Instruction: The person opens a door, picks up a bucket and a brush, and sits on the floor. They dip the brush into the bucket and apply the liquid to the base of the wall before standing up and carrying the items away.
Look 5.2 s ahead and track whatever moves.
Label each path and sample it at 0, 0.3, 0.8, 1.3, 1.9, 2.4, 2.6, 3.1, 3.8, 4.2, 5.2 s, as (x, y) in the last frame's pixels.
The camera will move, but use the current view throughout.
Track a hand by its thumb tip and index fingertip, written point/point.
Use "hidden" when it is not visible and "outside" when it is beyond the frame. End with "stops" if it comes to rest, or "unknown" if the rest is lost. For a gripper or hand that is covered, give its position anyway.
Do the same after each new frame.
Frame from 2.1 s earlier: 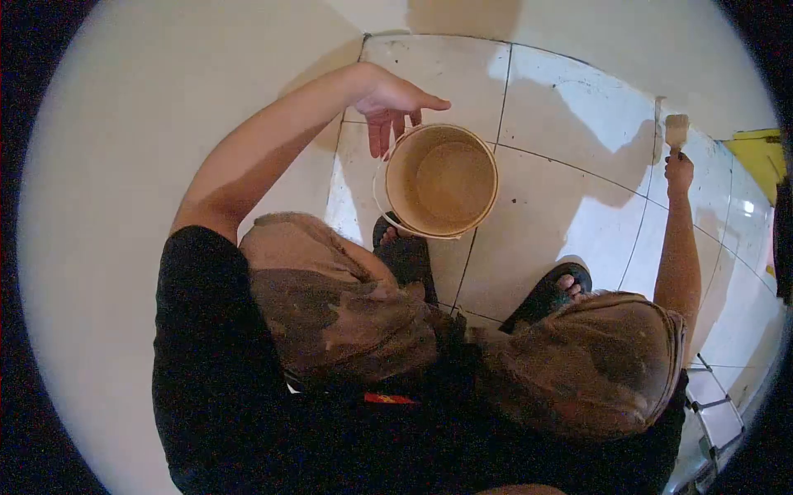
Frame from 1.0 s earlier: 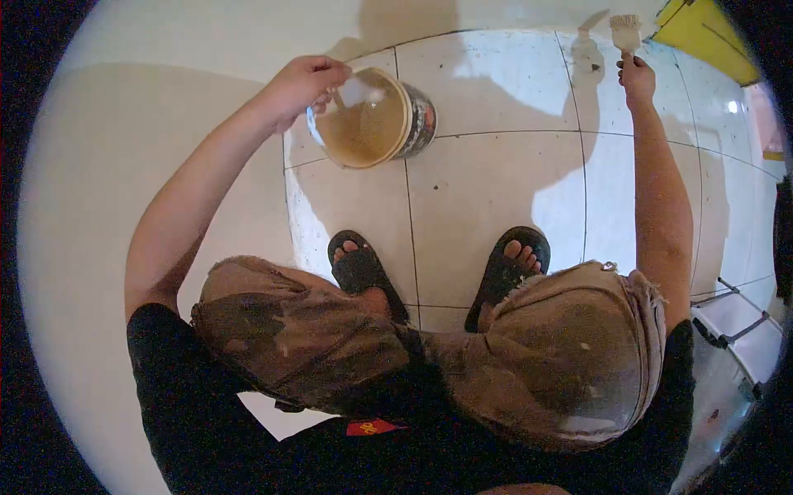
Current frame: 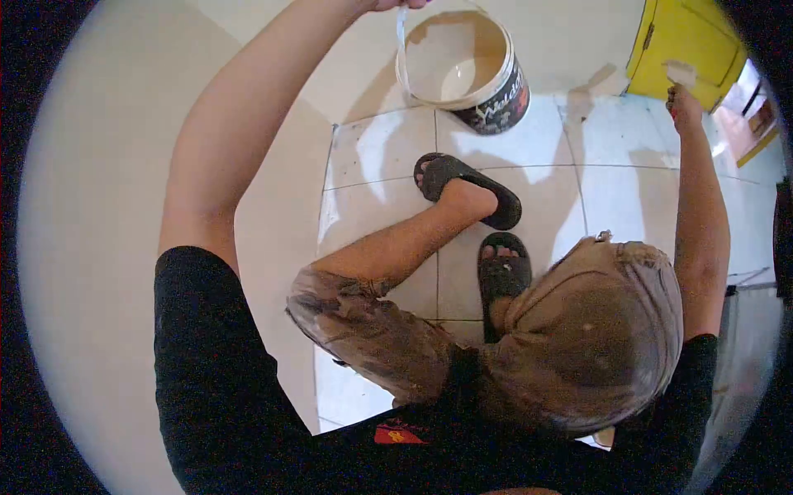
paint bucket with black label: (466, 69) (456, 93) (450, 1) (444, 49) (438, 78) (424, 85) stops
paintbrush with red-tipped handle: (680, 80) outside outside (526, 19) outside (427, 33) (419, 51) (410, 77) (424, 61) (445, 57) (457, 57)
left hand: outside outside outside outside/(425, 7) (416, 6)/(413, 19) (368, 51)/(371, 67) (357, 57)/(354, 73) (360, 109)/(354, 119) (361, 109)/(358, 118) (371, 107)/(370, 114) (364, 110)/(371, 113)
right hand: (676, 72)/(672, 79) outside outside (537, 27)/(536, 27) outside (432, 13)/(429, 21) (423, 41)/(428, 49) (412, 75)/(419, 75) (430, 54)/(431, 57) (456, 43)/(450, 49) (474, 44)/(464, 50)

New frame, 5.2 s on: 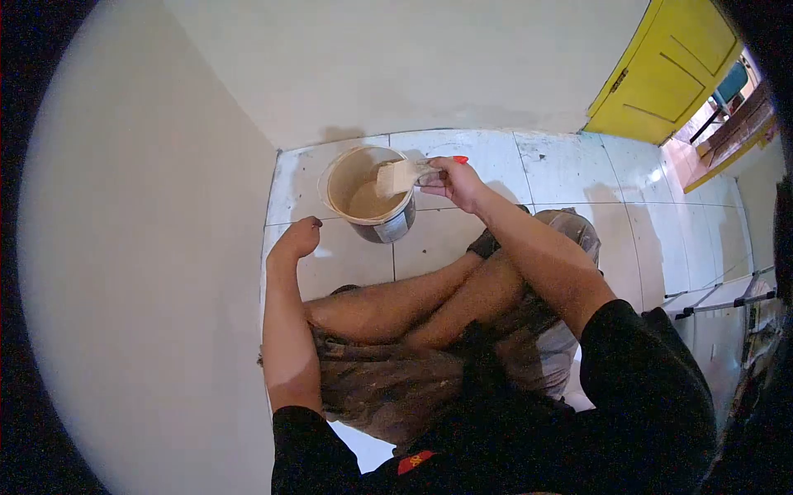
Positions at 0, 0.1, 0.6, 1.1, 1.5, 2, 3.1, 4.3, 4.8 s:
paintbrush with red-tipped handle: (413, 174) (413, 175) (424, 104) (543, 148) (542, 135) (478, 136) (537, 133) (480, 132) (489, 136)
left hand: (311, 228)/(317, 225) (311, 228)/(317, 225) (288, 230)/(292, 226) (280, 300)/(275, 298) (287, 292)/(279, 291) stops
right hand: (433, 162)/(422, 164) (433, 162)/(423, 164) (458, 99)/(439, 102) (553, 156)/(547, 150) (543, 143)/(547, 140) (485, 149)/(486, 139) (535, 143)/(539, 135) (484, 146)/(487, 135) (491, 150)/(494, 137)

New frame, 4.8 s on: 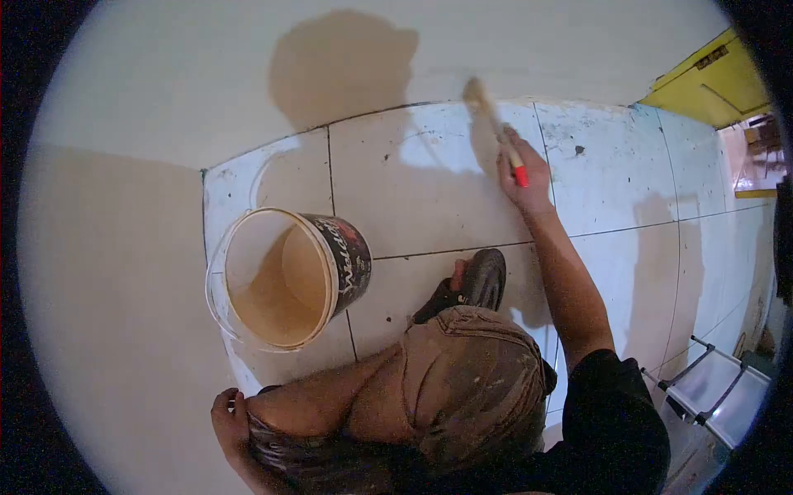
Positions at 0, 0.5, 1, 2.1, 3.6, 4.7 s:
paintbrush with red-tipped handle: (493, 126) (564, 116) (451, 130) (441, 120) (612, 117) (572, 114)
right hand: (496, 152)/(503, 129) (566, 137)/(574, 121) (469, 153)/(469, 131) (456, 145)/(455, 123) (618, 136)/(619, 122) (576, 137)/(583, 124)

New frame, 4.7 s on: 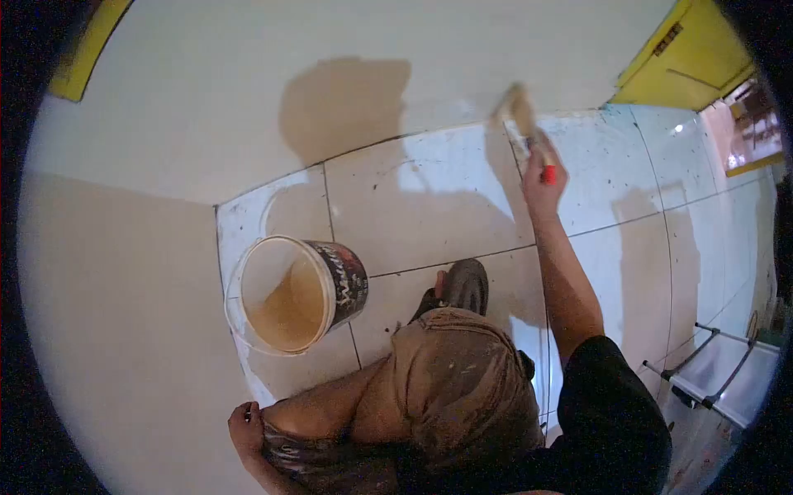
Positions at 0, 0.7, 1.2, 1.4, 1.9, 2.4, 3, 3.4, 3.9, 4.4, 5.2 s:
paintbrush with red-tipped handle: (530, 127) (473, 136) (429, 147) (518, 133) (456, 141) (533, 133) (427, 151) (565, 132) (506, 137) (590, 125) (586, 118)
right hand: (536, 148)/(542, 135) (482, 157)/(481, 134) (440, 171)/(436, 148) (525, 152)/(527, 132) (457, 164)/(462, 142) (533, 150)/(539, 132) (439, 169)/(437, 148) (558, 149)/(565, 139) (514, 159)/(516, 137) (587, 144)/(590, 133) (584, 140)/(587, 129)

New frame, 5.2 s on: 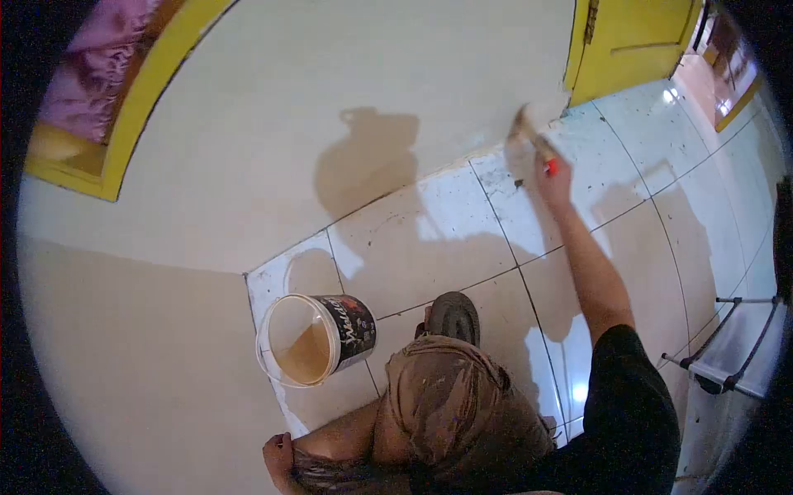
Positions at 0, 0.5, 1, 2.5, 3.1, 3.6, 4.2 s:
paint bucket with black label: (318, 338) (318, 338) (318, 338) (304, 371) stops
paintbrush with red-tipped handle: (537, 135) (510, 264) (359, 376) (292, 387) (295, 388) stops
left hand: (285, 435)/(284, 439) (259, 394)/(261, 389) (263, 378)/(277, 371) (265, 393)/(264, 384) (276, 395)/(278, 391) (280, 395)/(280, 391) (212, 448)/(206, 438)
right hand: (539, 157)/(541, 145) (526, 280)/(524, 260) (390, 411)/(388, 376) (294, 389)/(297, 380) stops

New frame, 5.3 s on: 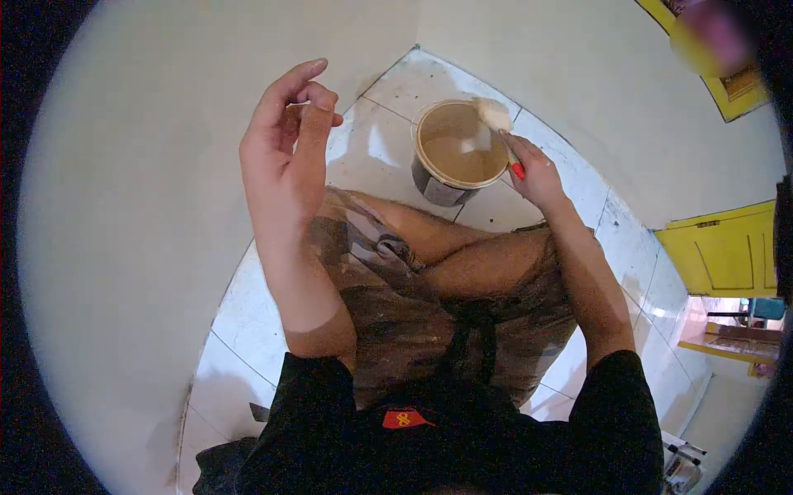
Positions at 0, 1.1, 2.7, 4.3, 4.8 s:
paintbrush with red-tipped handle: (502, 132) (499, 132) (506, 143) stops
left hand: (324, 94)/(323, 67) (348, 101)/(345, 73) (378, 109)/(375, 85) unknown
right hand: (515, 165)/(507, 133) (502, 178)/(512, 141) (498, 177)/(513, 152) unknown

